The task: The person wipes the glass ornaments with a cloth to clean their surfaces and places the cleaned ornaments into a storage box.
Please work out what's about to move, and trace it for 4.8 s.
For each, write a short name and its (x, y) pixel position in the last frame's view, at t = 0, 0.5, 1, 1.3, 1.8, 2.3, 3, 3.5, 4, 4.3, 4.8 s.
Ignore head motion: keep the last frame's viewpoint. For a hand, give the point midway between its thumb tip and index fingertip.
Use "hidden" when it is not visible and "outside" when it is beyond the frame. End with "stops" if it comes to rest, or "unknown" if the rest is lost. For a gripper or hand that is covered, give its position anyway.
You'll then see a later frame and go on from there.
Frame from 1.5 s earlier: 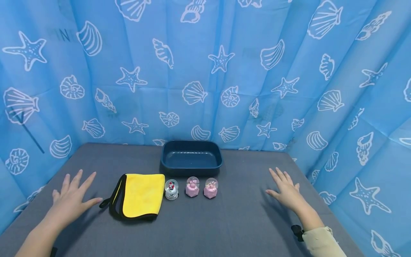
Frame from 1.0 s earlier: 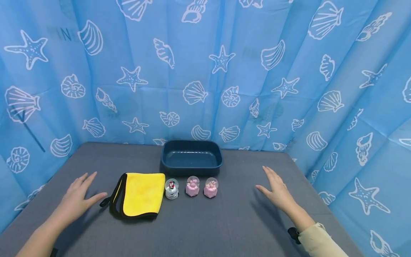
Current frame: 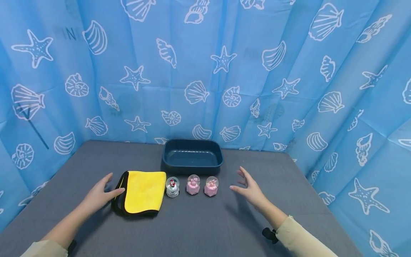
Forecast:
yellow cloth with black trim: (140, 193) (140, 193) (140, 193) (140, 193) (142, 192) (140, 191) (133, 178) (136, 173) (144, 169) (152, 167) (164, 160)
snow globe with pink base: (211, 186) (211, 186) (211, 186) (211, 186) (211, 187) (211, 187) (216, 186) (218, 179) (216, 170) (214, 168) (203, 168)
left hand: (121, 181) (124, 181) (126, 181) (126, 182) (131, 189) (133, 183) (129, 170) (133, 166) (140, 161) (146, 159) (161, 152)
right hand: (239, 176) (230, 179) (223, 181) (221, 182) (220, 182) (217, 183) (219, 184) (220, 175) (218, 164) (216, 162) (206, 167)

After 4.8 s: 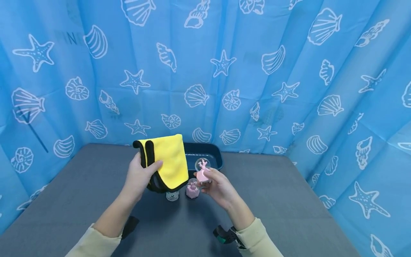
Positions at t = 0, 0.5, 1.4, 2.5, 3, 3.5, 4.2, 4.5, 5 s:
yellow cloth with black trim: (164, 163) (188, 158) (189, 162) (181, 171) (180, 170) (179, 171) (182, 168) (183, 169) (176, 172)
snow globe with pink base: (203, 171) (199, 170) hidden (194, 167) (193, 176) (191, 177) (197, 171) (200, 170) (195, 172)
left hand: (161, 155) (193, 156) (192, 159) (182, 162) (186, 161) (180, 161) (185, 159) (187, 161) (177, 160)
right hand: (206, 169) (204, 165) (197, 166) (199, 165) (191, 173) (188, 177) (200, 167) stops

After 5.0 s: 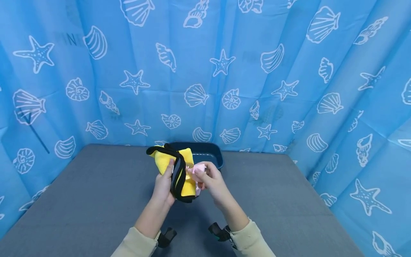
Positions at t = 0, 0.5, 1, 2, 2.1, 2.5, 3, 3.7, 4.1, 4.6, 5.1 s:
yellow cloth with black trim: (177, 171) (181, 175) (180, 174) (181, 170) (181, 170) (180, 172) (175, 168) (182, 169) (182, 170) (175, 165) (185, 166)
left hand: (177, 159) (184, 162) (182, 164) (184, 161) (185, 162) (183, 162) (175, 156) (183, 158) (183, 159) (178, 155) (191, 161)
right hand: (200, 168) (200, 166) (199, 168) (204, 170) (202, 171) (200, 171) (205, 166) (201, 164) (208, 160) (210, 159) (202, 164)

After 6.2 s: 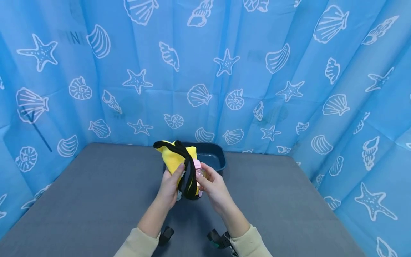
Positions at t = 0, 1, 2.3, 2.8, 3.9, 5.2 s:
snow globe with pink base: (198, 170) (196, 174) (193, 177) (191, 175) (193, 179) (197, 183)
left hand: (185, 160) (180, 159) (182, 163) (174, 161) (180, 162) (182, 164)
right hand: (201, 167) (199, 174) (192, 174) (192, 174) (190, 175) (192, 178)

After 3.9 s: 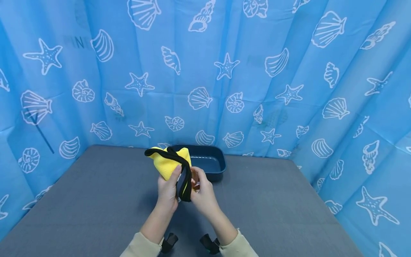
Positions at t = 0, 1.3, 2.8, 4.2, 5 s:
right hand: (190, 176) (193, 180) (203, 172) (200, 175) (198, 178)

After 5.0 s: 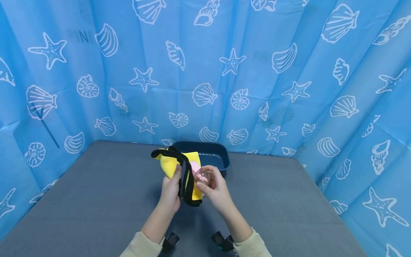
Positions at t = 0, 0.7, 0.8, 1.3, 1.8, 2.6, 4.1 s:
right hand: (202, 176) (200, 172) (201, 171) (201, 173) (205, 173) (202, 174) (212, 169)

